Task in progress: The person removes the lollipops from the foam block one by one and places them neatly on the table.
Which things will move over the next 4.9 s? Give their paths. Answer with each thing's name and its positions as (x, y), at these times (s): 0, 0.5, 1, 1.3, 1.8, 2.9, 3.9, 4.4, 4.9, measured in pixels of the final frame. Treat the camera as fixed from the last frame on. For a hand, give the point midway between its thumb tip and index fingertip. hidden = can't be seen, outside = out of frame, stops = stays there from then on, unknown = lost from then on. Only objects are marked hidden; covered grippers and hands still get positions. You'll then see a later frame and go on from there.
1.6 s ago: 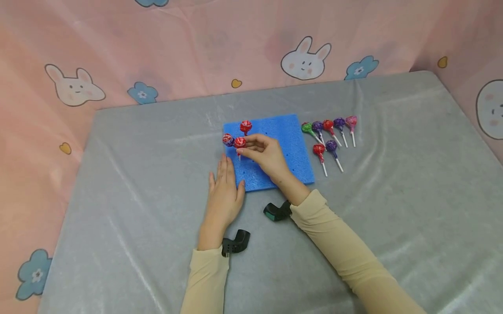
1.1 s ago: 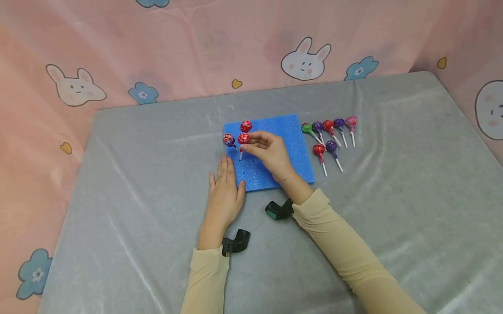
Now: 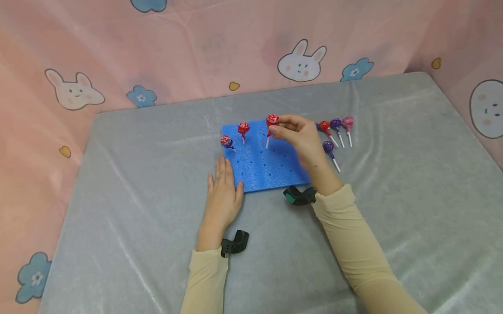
red lollipop: (271, 125) (285, 122) (300, 119) (311, 122) (334, 128) (350, 130) (340, 146) stops
right hand: (278, 125) (292, 122) (306, 121) (318, 123) (340, 128) (355, 133) (344, 147) stops

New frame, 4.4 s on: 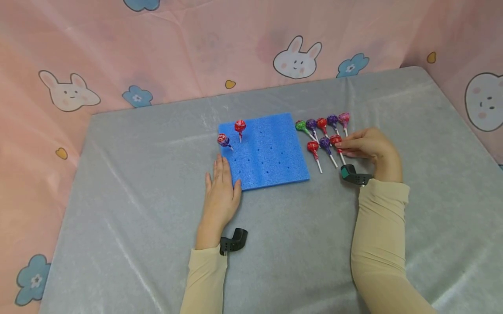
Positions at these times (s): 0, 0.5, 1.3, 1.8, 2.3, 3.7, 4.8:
right hand: (341, 144) (342, 145) (343, 147) (346, 140) (334, 131) (284, 128) (248, 126)

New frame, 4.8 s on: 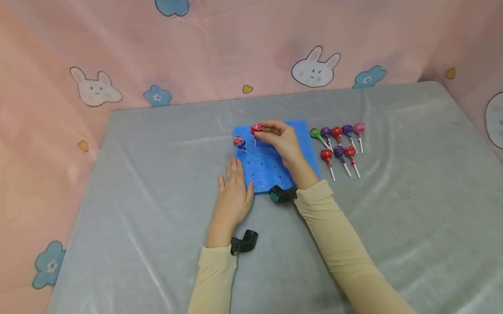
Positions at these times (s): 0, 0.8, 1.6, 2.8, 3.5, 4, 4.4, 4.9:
red lollipop: (256, 132) (255, 135) (261, 132) (281, 139) (287, 142) (304, 138) (329, 141) (356, 140)
right hand: (265, 130) (262, 141) (265, 137) (284, 145) (288, 151) (305, 148) (330, 149) (356, 148)

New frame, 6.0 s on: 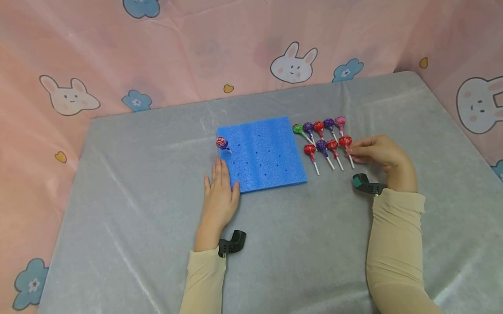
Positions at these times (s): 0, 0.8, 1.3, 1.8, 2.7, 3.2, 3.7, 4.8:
red lollipop: (346, 145) (346, 146) (346, 146) (347, 156) stops
right hand: (351, 150) (349, 151) (351, 150) (355, 148) (328, 142) (285, 142) (244, 145) (235, 148)

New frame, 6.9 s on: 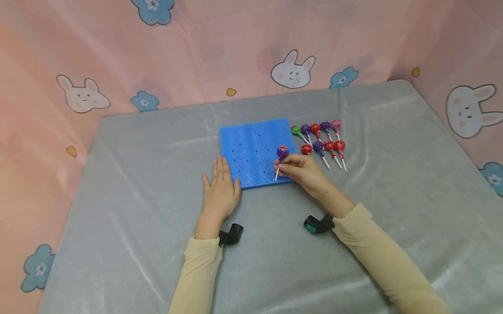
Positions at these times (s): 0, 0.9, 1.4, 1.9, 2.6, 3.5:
purple lollipop: (281, 156) (354, 135) (351, 149) stops
right hand: (287, 167) (355, 146) (355, 156) (358, 156) (360, 158) (361, 101)

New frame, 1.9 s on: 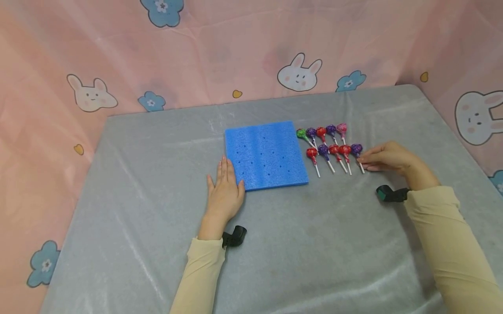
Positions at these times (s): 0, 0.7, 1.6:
right hand: (364, 160) (366, 162) (368, 105)

